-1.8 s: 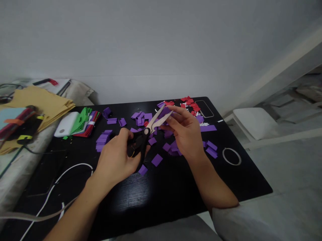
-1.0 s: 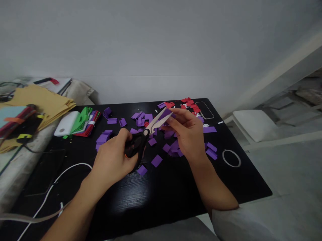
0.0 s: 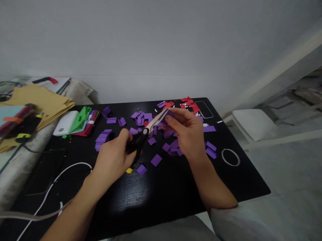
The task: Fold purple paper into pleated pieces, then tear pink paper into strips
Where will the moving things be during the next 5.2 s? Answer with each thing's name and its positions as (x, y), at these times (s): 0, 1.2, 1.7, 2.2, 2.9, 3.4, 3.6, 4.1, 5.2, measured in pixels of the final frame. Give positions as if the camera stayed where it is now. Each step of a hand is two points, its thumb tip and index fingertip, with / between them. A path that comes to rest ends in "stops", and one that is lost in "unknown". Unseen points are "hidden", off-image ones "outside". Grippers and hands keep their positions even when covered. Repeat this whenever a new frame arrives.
black-handled scissors: (145, 132) (170, 186) (171, 184) stops
folded purple paper piece: (165, 115) (161, 126) (157, 131) (153, 133) (152, 135) (154, 137) (153, 140) (152, 146) (154, 135)
left hand: (137, 147)/(129, 144) (151, 194)/(157, 191) (152, 154)/(150, 162) (153, 139)/(151, 142) (148, 138)/(145, 143) (153, 142)/(148, 147) (152, 143)/(147, 149) (150, 150)/(146, 155) (56, 115)/(66, 146)
right hand: (165, 116)/(167, 109) (162, 126)/(163, 119) (157, 133)/(160, 125) (151, 139)/(154, 132) (149, 140)/(154, 140) (151, 143)/(156, 143) (151, 146)/(155, 144) (151, 154)/(154, 146) (155, 140)/(154, 131)

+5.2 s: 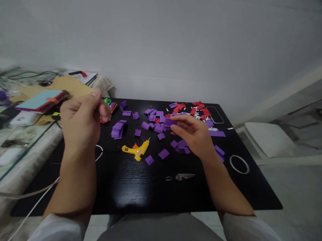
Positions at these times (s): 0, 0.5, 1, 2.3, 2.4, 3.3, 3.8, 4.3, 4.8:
left hand: (107, 88)/(106, 115) (112, 102)/(112, 126) (101, 116)/(114, 113) (114, 107)/(103, 99) (118, 105)/(113, 100) (125, 118)/(116, 111) (160, 127)/(161, 121) (161, 130)/(161, 128) (163, 130)/(161, 130)
right hand: (171, 127)/(170, 120) (178, 122)/(178, 115) (178, 122)/(178, 116) (176, 123)/(175, 119) (175, 123)/(174, 119) (172, 125)/(170, 119) (168, 130)/(169, 121) (166, 131)/(169, 119) (164, 131)/(166, 125)

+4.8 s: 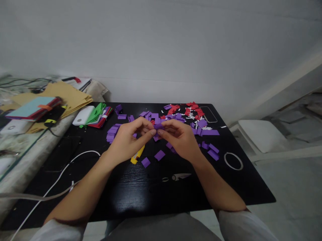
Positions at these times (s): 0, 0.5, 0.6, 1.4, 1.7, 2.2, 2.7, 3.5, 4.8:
yellow glue gun: (136, 155) (136, 155) (136, 155) (136, 155) (136, 155) (136, 155) (136, 155) (136, 155) (128, 152)
folded purple paper piece: (158, 126) (158, 126) (158, 126) (158, 132) (161, 141) (149, 165) (153, 169) (151, 162) (144, 174)
left hand: (155, 132)/(153, 132) (154, 130)/(153, 131) (154, 129)/(153, 129) (157, 135)/(155, 135) (159, 146)/(156, 150) (147, 164)/(144, 170) (154, 169)/(145, 177) (150, 160)/(144, 171) (122, 156)/(124, 151)
right hand: (157, 132)/(158, 127) (157, 133)/(158, 125) (157, 133)/(158, 124) (157, 133)/(158, 133) (161, 143)/(161, 143) (159, 180)/(158, 182) (161, 171)/(161, 174) (156, 154)/(157, 164) (139, 166)/(136, 175)

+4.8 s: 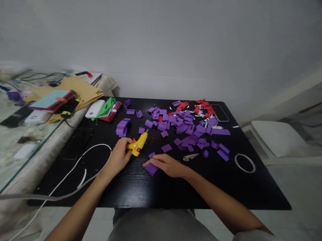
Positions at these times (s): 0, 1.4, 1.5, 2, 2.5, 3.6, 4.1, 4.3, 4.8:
yellow glue gun: (137, 145) (102, 137) (104, 136) (92, 143) stops
folded purple paper piece: (151, 168) (157, 144) (157, 144) stops
bunch of pleated purple paper strips: (123, 127) (123, 127) (123, 127) (123, 127) (125, 128) (124, 129) (123, 129) (124, 129) (131, 123)
left hand: (130, 149)/(132, 144) (98, 142)/(96, 136) (101, 142)/(97, 136) (121, 123)/(117, 119) (127, 126)/(125, 117) (129, 125)/(128, 119) (129, 124)/(126, 117) (131, 126)/(127, 113) (135, 122)/(137, 117)
right hand: (148, 160)/(144, 169) (157, 136)/(156, 135) (152, 135)/(150, 131) (150, 133)/(154, 124) (150, 125)/(148, 125) (149, 124)/(148, 125) (153, 120)/(151, 120) (167, 114)/(163, 115) (164, 121)/(163, 122)

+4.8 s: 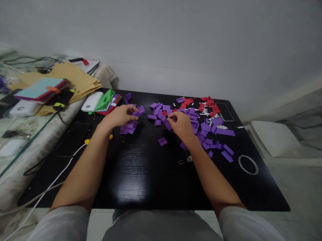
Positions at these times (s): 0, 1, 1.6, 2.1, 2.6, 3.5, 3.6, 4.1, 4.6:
bunch of pleated purple paper strips: (133, 119) (156, 113) (160, 111) (159, 113) (159, 116) (155, 136) (152, 141) (143, 144) (144, 144)
left hand: (137, 119)/(138, 113) (155, 118)/(153, 108) (161, 120)/(159, 109) (159, 119)/(154, 109) (152, 119)/(143, 105) (132, 131)/(132, 125) (136, 135)/(134, 130) (136, 143)/(131, 136) (128, 128)/(124, 124)
right hand: (169, 118)/(168, 120) (161, 113)/(161, 109) (160, 114)/(161, 107) (162, 114)/(161, 106) (163, 115)/(164, 109) (155, 133)/(153, 129) (151, 138)/(151, 135) (151, 139)/(149, 135) (152, 133)/(151, 132)

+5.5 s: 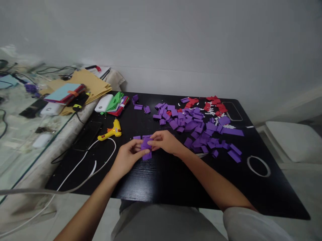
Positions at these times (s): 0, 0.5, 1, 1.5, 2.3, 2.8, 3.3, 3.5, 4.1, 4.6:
pleated purple paper strip: (135, 99) (135, 99) (135, 99) (135, 99) (131, 96) (154, 161) (155, 161) (155, 161) (154, 158) (153, 157)
left hand: (149, 150)/(146, 144) (136, 159)/(136, 152) (136, 167)/(140, 160) (133, 165)/(136, 159) (131, 165)/(134, 164) (149, 157)/(148, 151) (156, 155)/(157, 153) (155, 155)/(158, 155) (138, 167)/(146, 159) (140, 167)/(147, 160)
right hand: (143, 144)/(148, 142) (149, 156)/(147, 152) (147, 166)/(144, 165) (143, 137)/(140, 133) (131, 103)/(130, 100) (159, 166)/(161, 161) (158, 173)/(153, 168) (157, 172)/(154, 169) (154, 171)/(150, 163) (154, 171)/(150, 162)

